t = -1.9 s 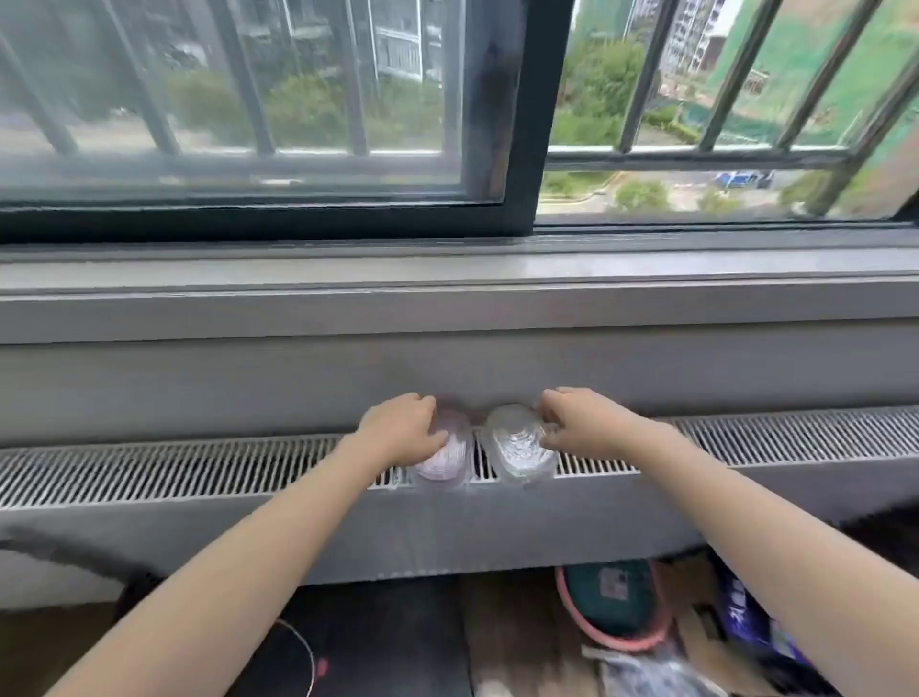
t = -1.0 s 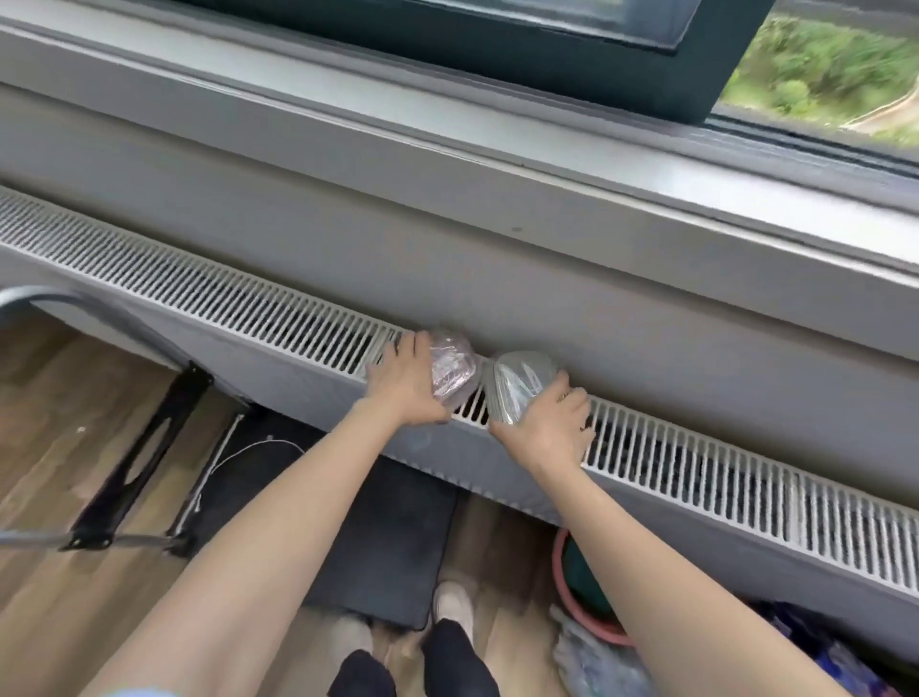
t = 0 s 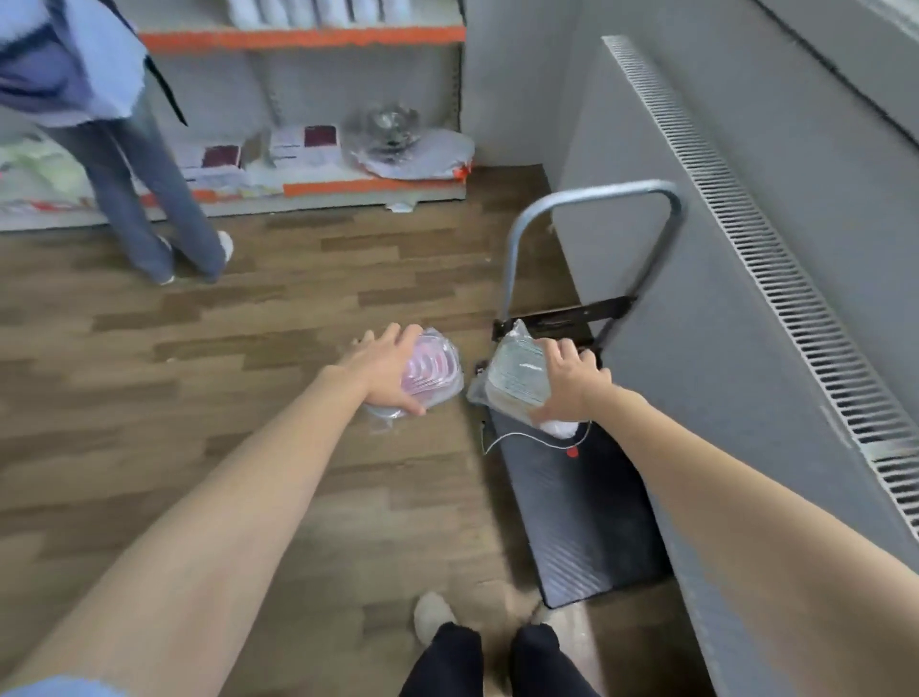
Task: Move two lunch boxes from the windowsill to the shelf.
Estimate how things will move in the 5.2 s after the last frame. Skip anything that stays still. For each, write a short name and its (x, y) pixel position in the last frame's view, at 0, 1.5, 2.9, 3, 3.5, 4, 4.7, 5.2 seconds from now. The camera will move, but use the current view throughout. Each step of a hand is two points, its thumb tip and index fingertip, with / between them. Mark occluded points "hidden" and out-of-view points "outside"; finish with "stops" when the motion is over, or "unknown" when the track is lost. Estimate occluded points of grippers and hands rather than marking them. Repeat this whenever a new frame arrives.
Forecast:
pink-lidded lunch box: (427, 371) outside outside outside outside outside outside outside
green-lidded lunch box: (523, 378) outside outside outside outside outside outside outside
left hand: (427, 415)/(420, 331) outside outside outside outside outside outside outside
right hand: (526, 419)/(540, 347) outside outside outside outside outside outside outside

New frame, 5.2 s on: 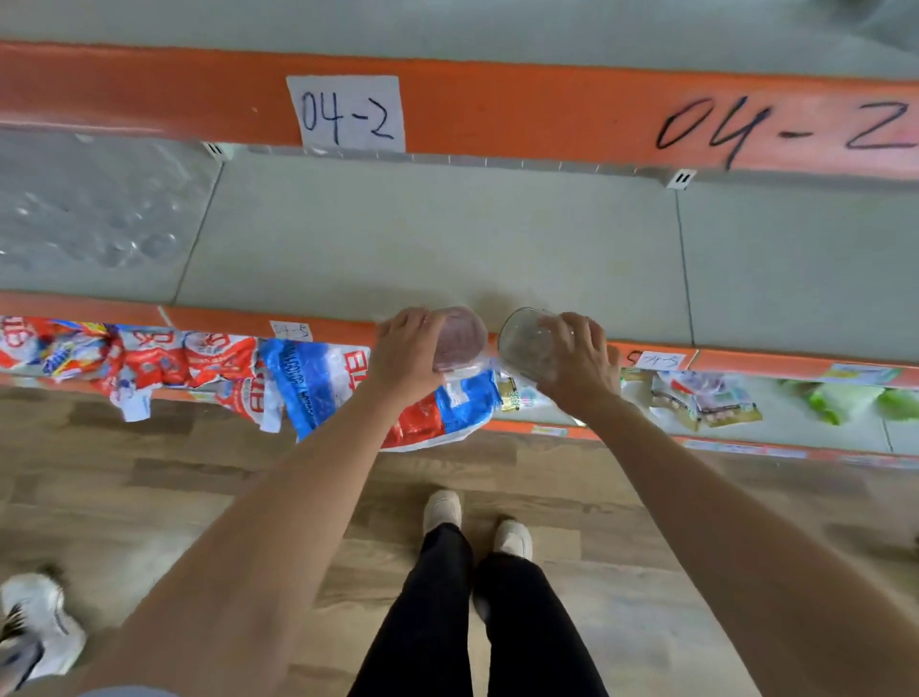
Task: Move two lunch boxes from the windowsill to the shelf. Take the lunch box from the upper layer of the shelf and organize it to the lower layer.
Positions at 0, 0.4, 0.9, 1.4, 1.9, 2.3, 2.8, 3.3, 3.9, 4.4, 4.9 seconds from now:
pink-lidded lunch box: (455, 342) (436, 305) (436, 228) (433, 214) (426, 211) stops
green-lidded lunch box: (533, 345) (536, 304) (525, 227) (519, 216) stops
left hand: (440, 377)/(436, 326) (428, 357)/(439, 325) (429, 264)/(435, 233) (436, 257)/(429, 206) (435, 310)/(435, 304) (431, 366)/(418, 357) (423, 400)/(421, 364) (430, 189)/(430, 170) outside outside outside
right hand: (545, 376)/(544, 320) (542, 352)/(534, 314) (507, 275)/(517, 226) (501, 262)/(512, 215) (506, 319)/(500, 294) (497, 363)/(494, 331) (551, 429)/(551, 365) (760, 234)/(769, 89) unknown

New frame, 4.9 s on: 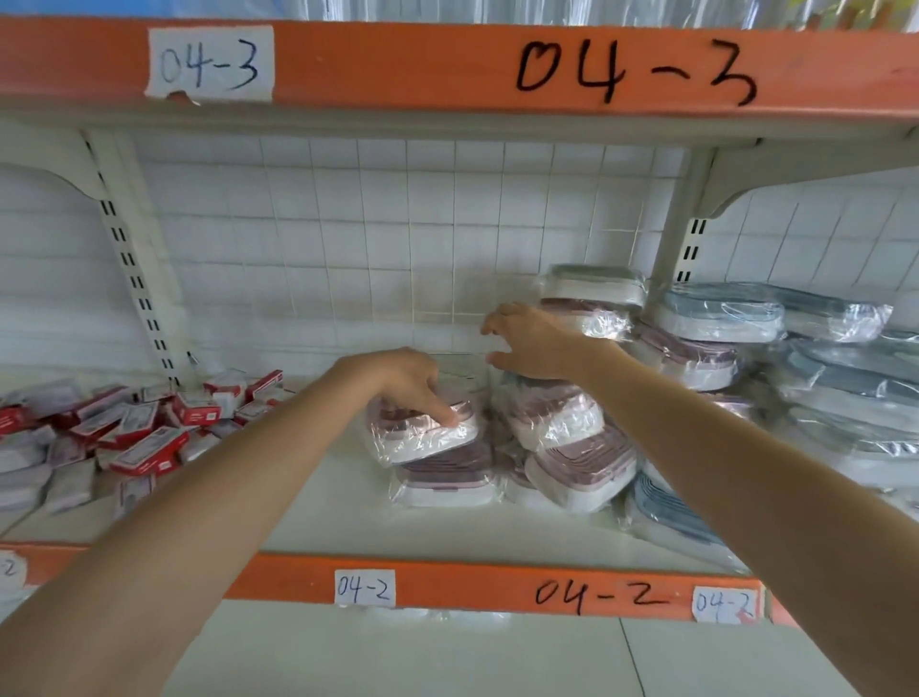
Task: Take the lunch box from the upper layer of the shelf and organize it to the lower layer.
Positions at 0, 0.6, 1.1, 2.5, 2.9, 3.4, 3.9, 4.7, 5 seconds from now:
pink-lidded lunch box: (424, 427) (372, 425) (351, 441) (323, 595) outside outside outside (390, 661) (393, 673)
green-lidded lunch box: (457, 369) (447, 379) (442, 387) (399, 518) outside outside outside (477, 659) (479, 667)
left hand: (456, 423)/(431, 397) (394, 424)/(377, 380) (374, 444)/(357, 391) (353, 650)/(311, 532) outside/(381, 695) outside outside outside/(395, 650) outside
right hand: (485, 351)/(482, 323) (447, 403)/(453, 359) (434, 415)/(446, 366) (384, 596)/(424, 473) outside/(500, 657) outside outside outside/(474, 656) outside

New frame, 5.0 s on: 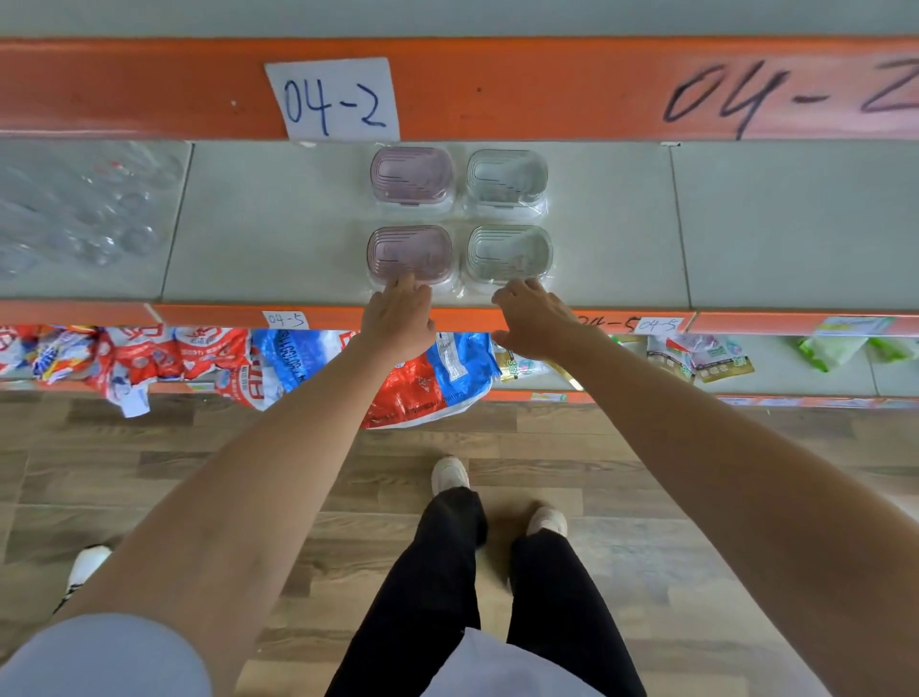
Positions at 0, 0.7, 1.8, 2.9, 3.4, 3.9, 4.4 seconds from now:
left hand: (422, 314)/(417, 299) (569, 314)/(564, 312) unknown
right hand: (497, 327)/(497, 295) (655, 337)/(639, 285) unknown

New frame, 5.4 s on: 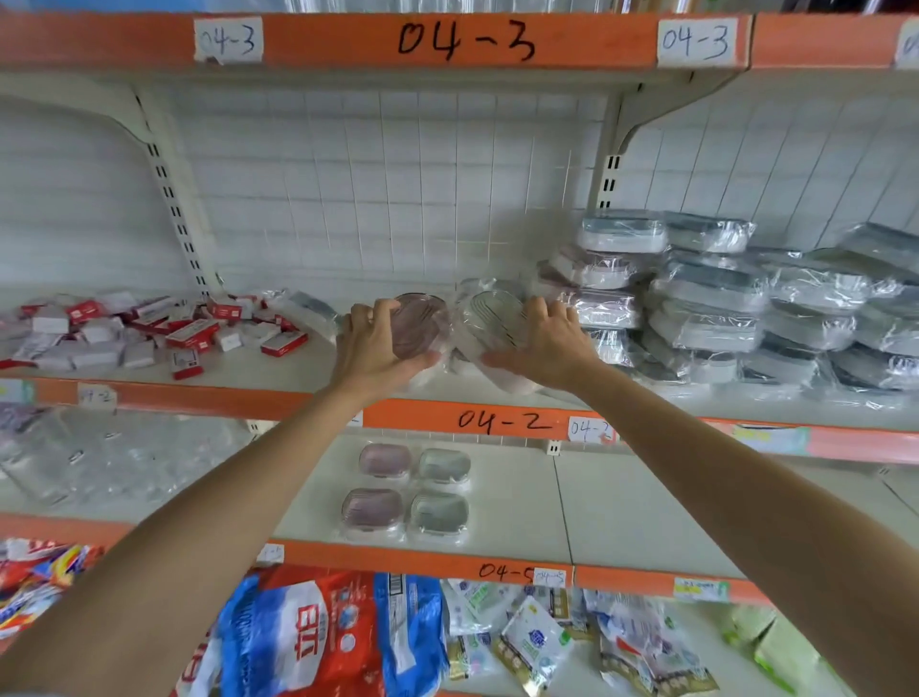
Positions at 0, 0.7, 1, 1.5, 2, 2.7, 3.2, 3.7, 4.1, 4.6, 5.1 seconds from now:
pink-lidded lunch box: (415, 328) (429, 384) (423, 454) (420, 581) (398, 556) (384, 462) (387, 452) stops
green-lidded lunch box: (494, 325) (498, 372) (492, 441) (495, 566) (479, 555) (439, 465) (439, 454) stops
blue-lidded lunch box: (306, 313) (306, 313) (306, 313) (306, 313) (306, 313) (306, 313) (306, 313) (306, 313) (306, 313) (306, 313) (309, 352)
left hand: (443, 356)/(397, 309) (447, 415)/(418, 354) (441, 496)/(414, 431) (421, 619)/(415, 552) (400, 587)/(388, 543) (374, 480)/(373, 451) (378, 469)/(381, 445) (383, 500)/(387, 500) (373, 552)/(371, 560) (330, 413)/(322, 423) (277, 357)/(307, 308)
right hand: (479, 355)/(528, 298) (486, 393)/(531, 338) (481, 481)/(517, 409) (490, 606)/(516, 537) (475, 593)/(502, 534) (446, 487)/(455, 445) (444, 471)/(445, 453) (436, 512)/(434, 497) (432, 535)/(429, 529) (392, 436)/(393, 428) (384, 352)/(385, 329)

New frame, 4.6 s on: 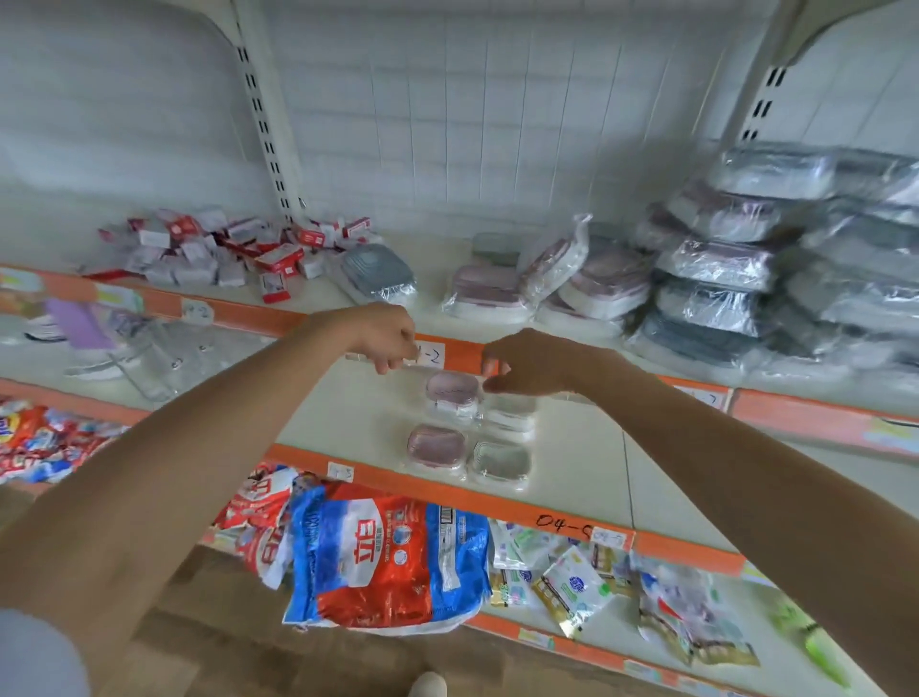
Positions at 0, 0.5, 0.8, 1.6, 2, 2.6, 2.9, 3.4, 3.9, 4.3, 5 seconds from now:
blue-lidded lunch box: (376, 274) (389, 285) (397, 294) (411, 248) (436, 298) (458, 479) (451, 495) (446, 443) (442, 433) (441, 430) hidden
pink-lidded lunch box: (488, 292) (484, 295) (491, 299) (462, 245) (519, 311) (549, 474) (540, 503) (505, 458) (506, 447) stops
left hand: (415, 351)/(406, 360) (362, 288)/(392, 238) (365, 299)/(418, 255) (427, 275)/(411, 211) (461, 333)/(435, 265) (473, 522)/(459, 442) (458, 532)/(456, 462) (452, 468)/(439, 424) (444, 469)/(443, 431) (440, 475)/(439, 458) (495, 451)/(494, 463)
right hand: (481, 383)/(480, 374) (472, 293)/(472, 268) (487, 312)/(489, 287) (447, 241)/(472, 254) (508, 326)/(538, 313) (552, 512)/(575, 452) (540, 540)/(561, 484) (503, 481)/(518, 438) (501, 472)/(498, 440) (497, 498)/(497, 462) (567, 495)/(558, 472)

